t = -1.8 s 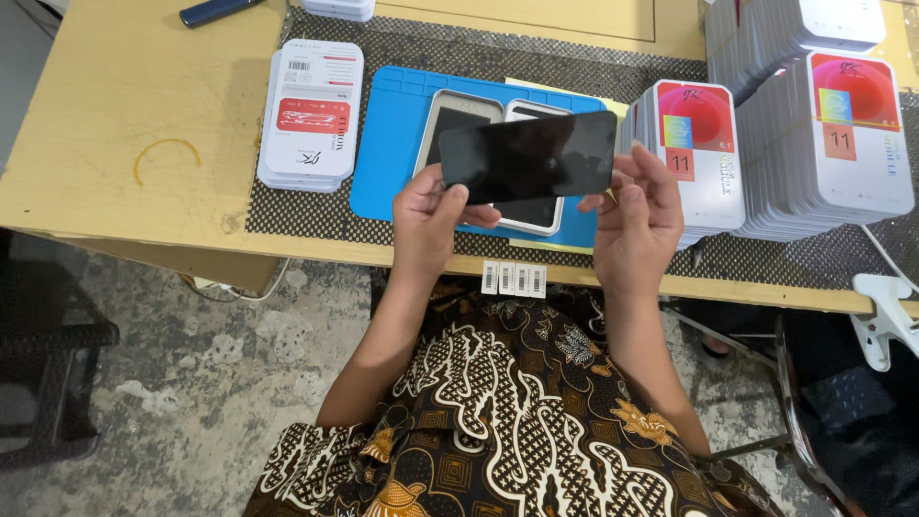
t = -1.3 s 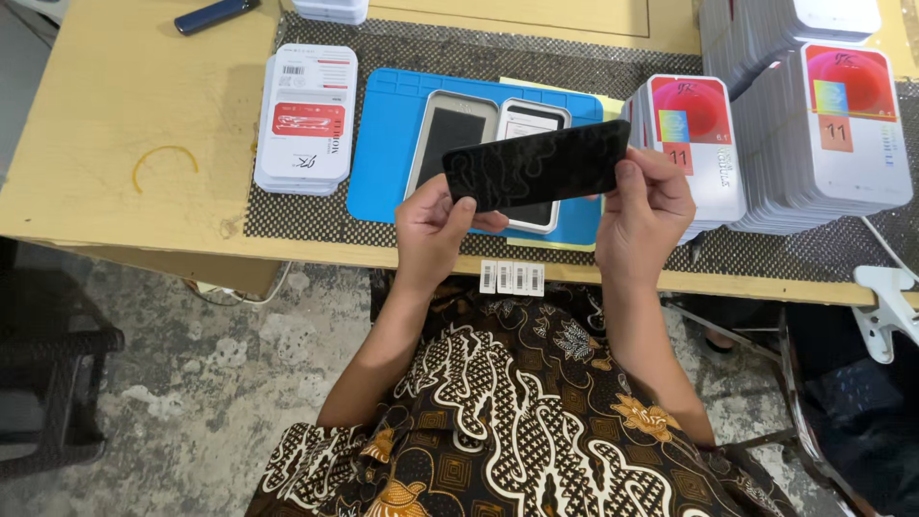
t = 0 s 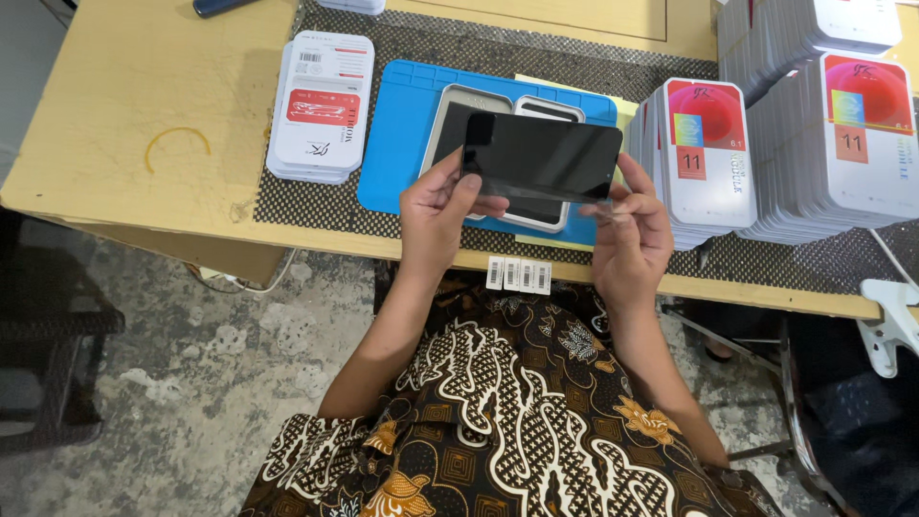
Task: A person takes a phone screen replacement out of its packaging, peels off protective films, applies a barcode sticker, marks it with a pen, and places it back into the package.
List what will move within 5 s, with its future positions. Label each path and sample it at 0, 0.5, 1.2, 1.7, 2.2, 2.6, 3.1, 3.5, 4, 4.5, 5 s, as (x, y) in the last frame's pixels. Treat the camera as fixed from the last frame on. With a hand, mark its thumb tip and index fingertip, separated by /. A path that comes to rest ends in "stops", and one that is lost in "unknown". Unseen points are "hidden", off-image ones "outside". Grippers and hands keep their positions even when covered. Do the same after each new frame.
clear protective film: (537, 178) (533, 209) (517, 235) (520, 238) (521, 238) (529, 223) (531, 210) (526, 215) (520, 221) stops
left hand: (476, 187)/(475, 153) (473, 184)/(469, 149) (467, 188)/(465, 155) (467, 191)/(466, 159) (470, 192)/(470, 162) (478, 194)/(475, 164) (469, 193)/(467, 165) (470, 194)/(464, 170) (466, 185)/(465, 162) stops
right hand: (623, 221)/(618, 224) (613, 249)/(610, 251) (600, 277)/(595, 274) (605, 277)/(600, 275) (612, 267)/(604, 269) (626, 249)/(616, 251) (622, 246)/(613, 246) (619, 249)/(608, 246) (610, 259)/(601, 257) (599, 267)/(595, 262) (601, 267)/(595, 262)

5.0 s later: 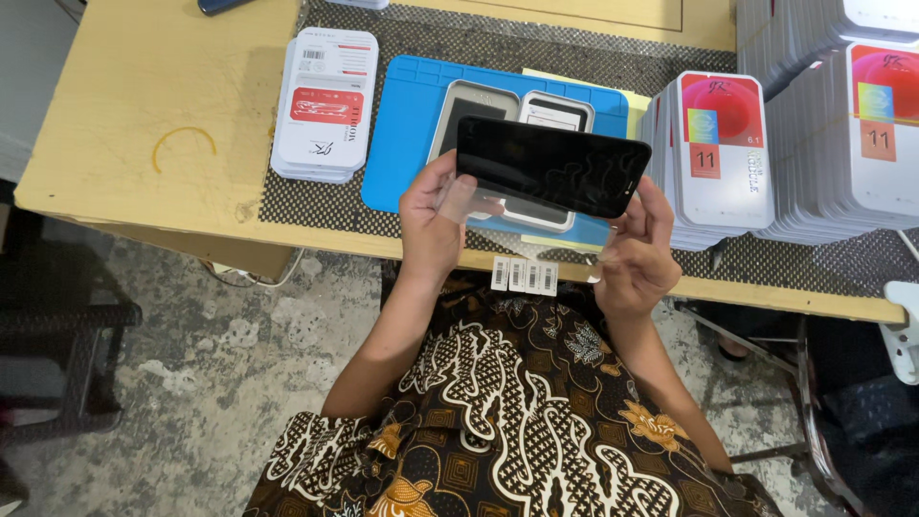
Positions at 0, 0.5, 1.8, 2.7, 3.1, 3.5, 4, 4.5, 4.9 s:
black phone screen: (551, 167) (548, 166) (547, 175) (545, 194) (538, 218) (541, 224) (562, 222) stops
clear protective film: (523, 227) (539, 221) (546, 180) (545, 197) (538, 218) (541, 224) (565, 228) (569, 223) (583, 227)
left hand: (468, 190)/(469, 162) (474, 197)/(468, 173) (474, 194)/(472, 173) (466, 198)/(473, 183) (465, 194)/(478, 197) (476, 194)/(488, 204) (489, 199)/(497, 203) (495, 205)/(496, 224) (506, 213)/(496, 238)
right hand: (608, 269)/(602, 263) (635, 233)/(631, 237) (642, 235)/(640, 237) (631, 230)/(630, 230) (602, 256)/(616, 257) (618, 259)/(618, 267) (650, 230)/(648, 236) (666, 225)/(666, 232) (687, 232)/(678, 238)

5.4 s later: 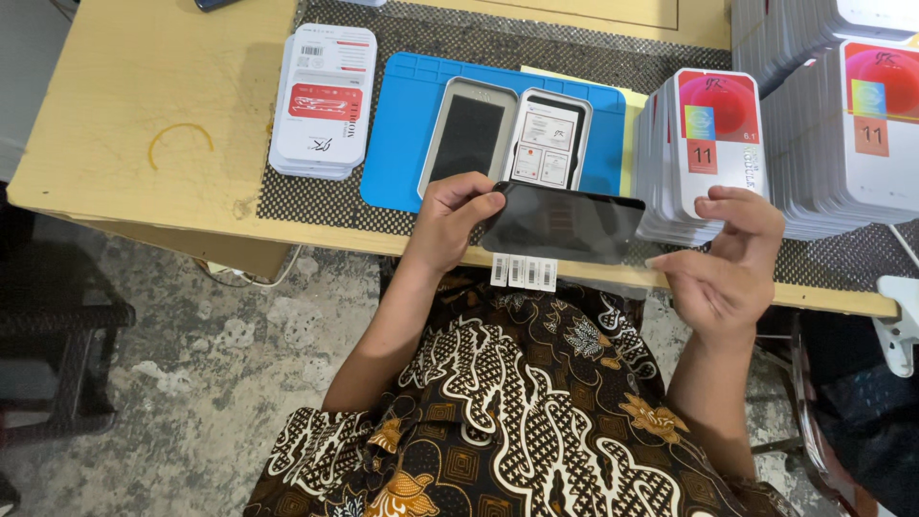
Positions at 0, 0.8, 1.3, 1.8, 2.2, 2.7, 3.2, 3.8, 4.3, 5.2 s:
black phone screen: (563, 224) (562, 202) (555, 155) (542, 138) (549, 117) (585, 122) (571, 155) (575, 147) (572, 155) (571, 179)
clear protective film: (563, 224) (562, 202) (555, 155) (542, 138) (549, 117) (585, 122) (571, 155) (575, 147) (572, 155) (571, 179)
left hand: (501, 203)/(498, 221) (491, 188)/(492, 203) (481, 180)/(486, 171) (474, 178)/(481, 166) (480, 174)/(477, 160) (557, 215)/(532, 202) (573, 187)/(555, 120) (561, 134)/(577, 143) (539, 161)/(560, 134) (556, 183)/(573, 154)
right hand: (675, 252)/(658, 272) (743, 235)/(716, 258) (534, 288)/(543, 187) (582, 222)/(608, 142) (568, 224)/(570, 165) (557, 220)/(566, 211) (552, 237)/(557, 240) (560, 231)/(560, 230) (559, 242)/(557, 234) (568, 228)/(579, 181)

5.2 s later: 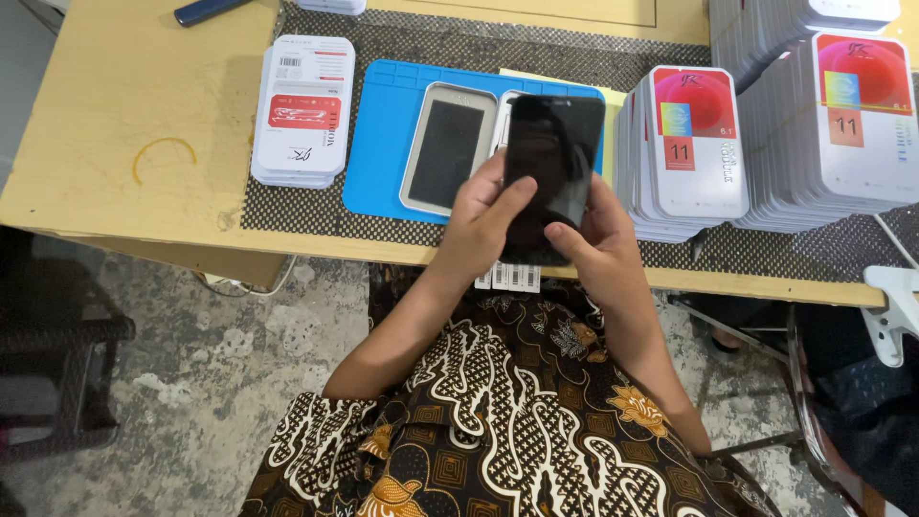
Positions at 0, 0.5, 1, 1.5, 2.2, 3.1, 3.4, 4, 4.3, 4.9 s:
black phone screen: (549, 181) (558, 202) (572, 225) (571, 221) (552, 240) (568, 234) (551, 236) (546, 243) (542, 244) (535, 177)
clear protective film: (549, 181) (558, 202) (572, 225) (571, 221) (552, 240) (568, 234) (551, 236) (546, 243) (542, 244) hidden
left hand: (532, 186)/(548, 157) (542, 201)/(563, 182) (557, 231)/(575, 231) (550, 227)/(567, 220) (544, 205)/(571, 221) (523, 188)/(580, 185) (549, 197)/(566, 178) (534, 191)/(553, 159) (521, 175)/(551, 163) (534, 209)/(557, 162)
right hand: (549, 230)/(559, 182) (620, 213)/(570, 183) (591, 240)/(593, 221) (573, 275)/(581, 186) (556, 261)/(573, 184) (581, 256)/(619, 173) (560, 259)/(595, 177) (556, 265)/(590, 179) (552, 266)/(582, 181) (561, 217)/(602, 139)

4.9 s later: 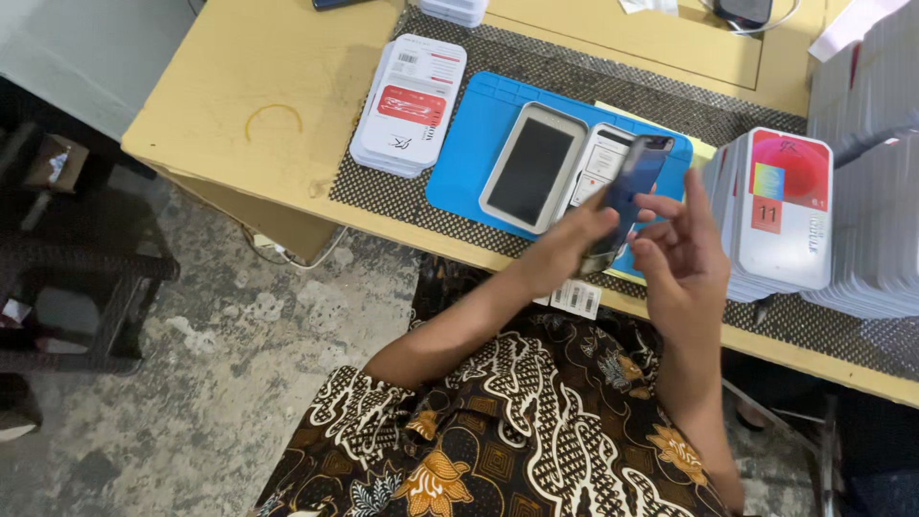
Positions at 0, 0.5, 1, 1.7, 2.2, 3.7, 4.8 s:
black phone screen: (625, 205) (601, 222) (609, 230) (614, 236) (613, 239) (586, 216) (595, 220)
white barcode sticker: (592, 302) (592, 302) (592, 302) (592, 302) (592, 302) (595, 294) (597, 212)
left hand: (621, 235)/(648, 195) (580, 242)/(606, 204) (588, 258)/(623, 227) (591, 267)/(616, 257) (597, 271)/(626, 258) (586, 252)/(605, 229) (593, 252)/(600, 237)
right hand: (641, 248)/(699, 181) (671, 237)/(679, 207) (684, 236)/(677, 217) (685, 240)/(671, 229) (658, 228)/(665, 233) (624, 340)/(604, 317) (597, 217)/(647, 215)

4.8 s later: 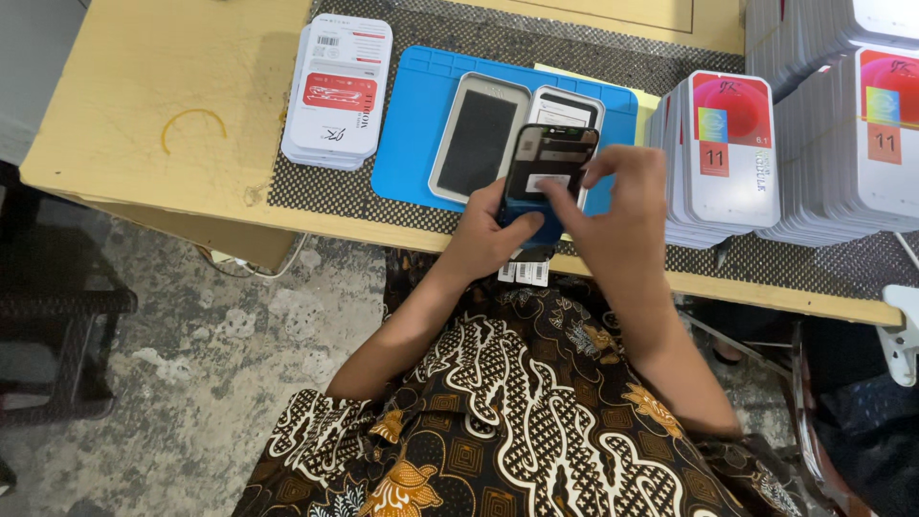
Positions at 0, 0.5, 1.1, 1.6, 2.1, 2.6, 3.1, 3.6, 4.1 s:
black and clear pen: (721, 254) (721, 254) (738, 252) (756, 275) (752, 311) (662, 260) stops
right hand: (546, 189)/(594, 182) (552, 203)/(622, 118) (705, 265)/(748, 277) (765, 329)/(763, 319) (644, 318)/(651, 314) (580, 221)/(595, 228) (578, 217)/(589, 227) stops

